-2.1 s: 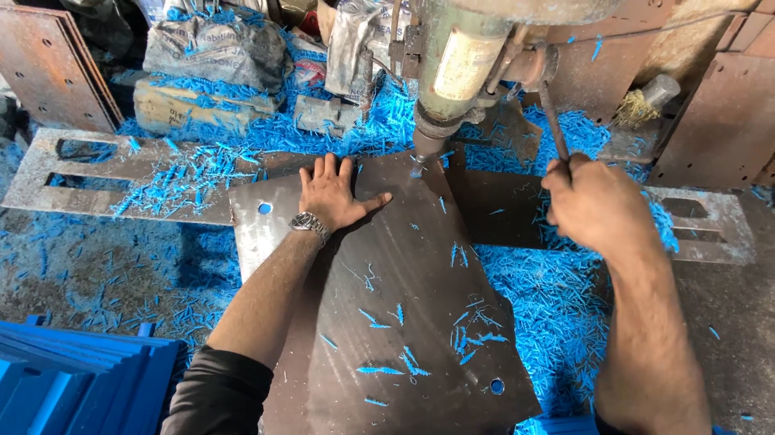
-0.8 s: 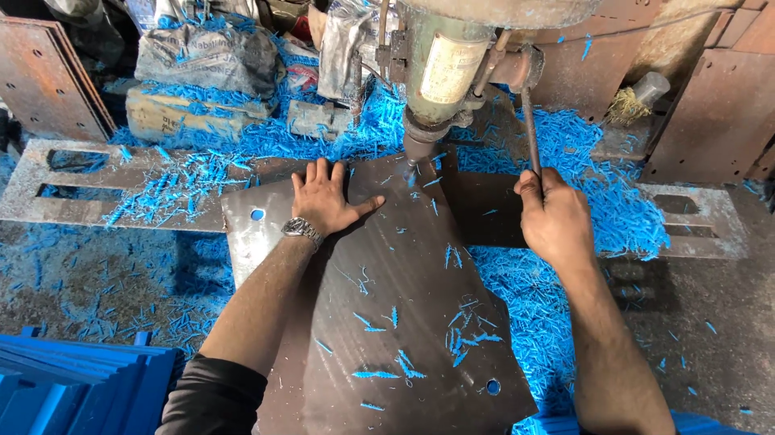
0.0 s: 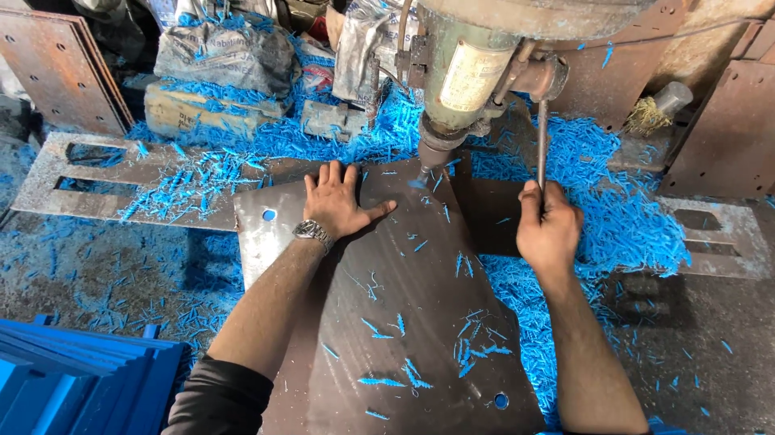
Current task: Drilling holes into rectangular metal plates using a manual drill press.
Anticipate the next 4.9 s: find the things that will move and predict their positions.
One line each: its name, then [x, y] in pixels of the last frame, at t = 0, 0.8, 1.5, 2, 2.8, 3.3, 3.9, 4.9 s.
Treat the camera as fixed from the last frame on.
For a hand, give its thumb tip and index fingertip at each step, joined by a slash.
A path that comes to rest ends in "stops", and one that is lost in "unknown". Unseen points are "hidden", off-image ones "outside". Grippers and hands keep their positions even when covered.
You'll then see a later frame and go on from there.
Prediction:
drill press feed handle: [542, 143] [539, 144] [535, 149] [531, 146] [526, 142] [525, 137] [522, 134] [518, 124]
right hand: [532, 187]/[523, 204] [523, 181]/[521, 205] [512, 180]/[509, 204] [505, 178]/[501, 195] [498, 178]/[500, 194] [500, 164]/[497, 176] [498, 152]/[495, 163] [496, 133]/[505, 135]

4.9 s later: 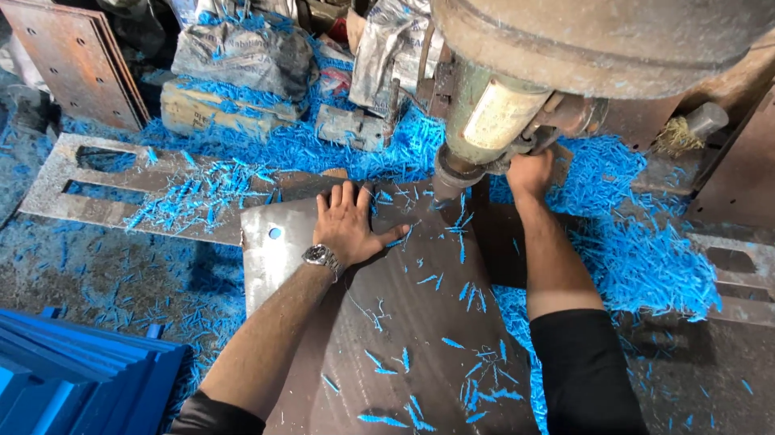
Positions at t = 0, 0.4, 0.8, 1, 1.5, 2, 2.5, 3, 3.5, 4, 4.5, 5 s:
dark rectangular metal plate with corner holes: [386, 338] [386, 344] [386, 341] [389, 339] [398, 338] [396, 335] [393, 343] [389, 363] [396, 394] [393, 397] [398, 390] [343, 372]
drill press feed handle: [542, 141] [542, 143] [544, 128] [548, 128] [551, 134] [552, 128] [594, 196] [570, 187] [574, 206] stops
left hand: [404, 233]/[366, 191] [404, 233]/[367, 192] [407, 231]/[368, 188] [407, 230]/[369, 190] [411, 232]/[374, 193] [412, 227]/[374, 187] [413, 234]/[370, 195] [417, 256]/[375, 211] [317, 259]/[309, 237] [248, 429]/[237, 398] outside outside
right hand: [519, 153]/[529, 154] [518, 143]/[524, 142] [520, 126]/[522, 127] [525, 123]/[522, 122] [523, 115]/[526, 116] [523, 120]/[518, 120] [606, 274]/[587, 283] [555, 239]/[559, 236] [297, 415]/[304, 378] [496, 270]/[521, 248] [486, 254]/[498, 233] [485, 251]/[494, 241]

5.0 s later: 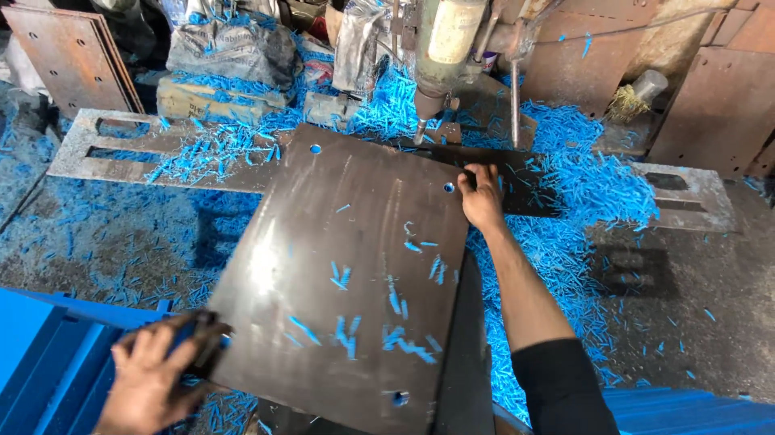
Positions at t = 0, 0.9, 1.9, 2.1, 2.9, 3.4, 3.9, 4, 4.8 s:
dark rectangular metal plate with corner holes: [346, 275] [329, 292] [356, 246] [355, 247] [360, 256] stops
drill press feed handle: [516, 101] [516, 101] [516, 101] [516, 101] [516, 101] [516, 101] [516, 101] [516, 101] [569, 79]
left hand: [217, 392]/[218, 329] [196, 293]/[182, 273] [233, 228]/[215, 214] [232, 230]/[213, 218] [418, 167]/[383, 135] [418, 168]/[382, 138] stops
right hand: [461, 180]/[468, 172] [501, 339]/[512, 315] [512, 302]/[523, 277] [510, 305]/[523, 279] [509, 304]/[519, 283] [506, 306]/[518, 284] [591, 121]/[625, 98] [652, 24]/[666, 26] [607, 80]/[622, 91]

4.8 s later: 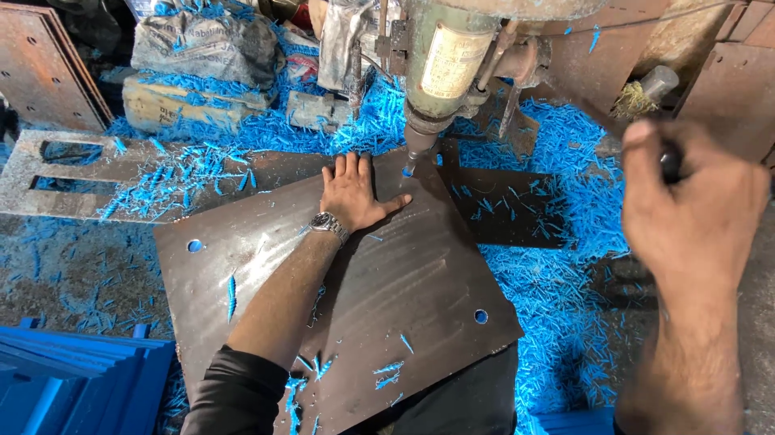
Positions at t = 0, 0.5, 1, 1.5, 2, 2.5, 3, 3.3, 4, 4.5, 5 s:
drill press feed handle: [587, 109] [568, 128] [552, 139] [549, 140] [547, 142] [546, 142] [540, 147] [541, 135] [536, 132] [534, 136] [525, 134]
right hand: [642, 125]/[658, 136] [601, 175]/[608, 182] [564, 208]/[578, 204] [558, 205]/[562, 209] [555, 207]/[556, 209] [549, 209]/[551, 211] [539, 217]/[546, 209] [521, 187]/[536, 208] [524, 179]/[518, 214] [517, 181]/[509, 211] [511, 170]/[501, 199]

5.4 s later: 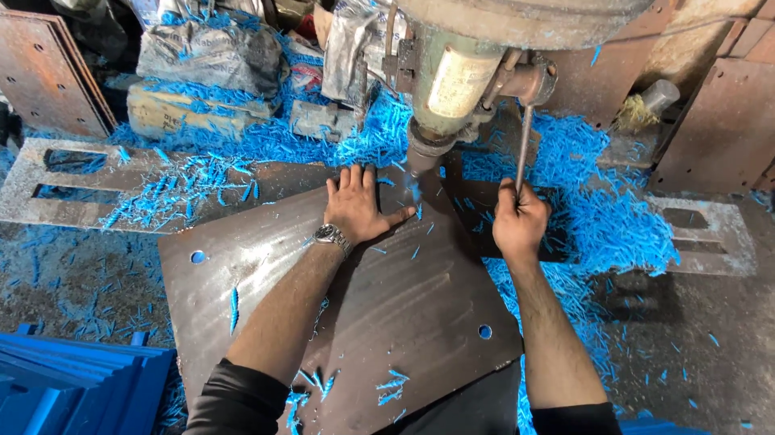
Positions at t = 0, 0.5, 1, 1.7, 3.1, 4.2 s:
drill press feed handle: [523, 149] [518, 145] [515, 150] [515, 150] [510, 133] [502, 123]
right hand: [509, 181]/[498, 211] [498, 178]/[491, 205] [488, 191]/[485, 205] [491, 182]/[488, 195] [491, 141]/[483, 158] [481, 123]/[478, 120]

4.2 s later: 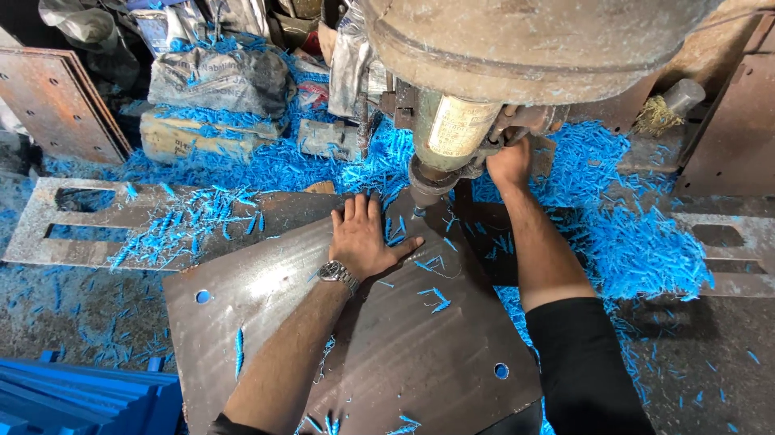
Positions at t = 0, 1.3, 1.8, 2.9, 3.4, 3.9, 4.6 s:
dark rectangular metal plate with corner holes: [350, 338] [355, 330] [352, 328] [354, 328] [355, 332] [351, 394] [350, 431]
drill press feed handle: [515, 135] [525, 131] [521, 124] [532, 160] [541, 181] stops
left hand: [417, 243]/[374, 196] [419, 238]/[373, 192] [417, 240]/[371, 192] [422, 241]/[376, 194] [425, 239]/[376, 192] [459, 310]/[419, 251] outside
right hand: [493, 138]/[490, 134] [504, 131]/[510, 127] [515, 81]/[500, 103] [489, 212]/[503, 235] [738, 33]/[708, 13] [542, 354]/[539, 350] [558, 356]/[558, 344]

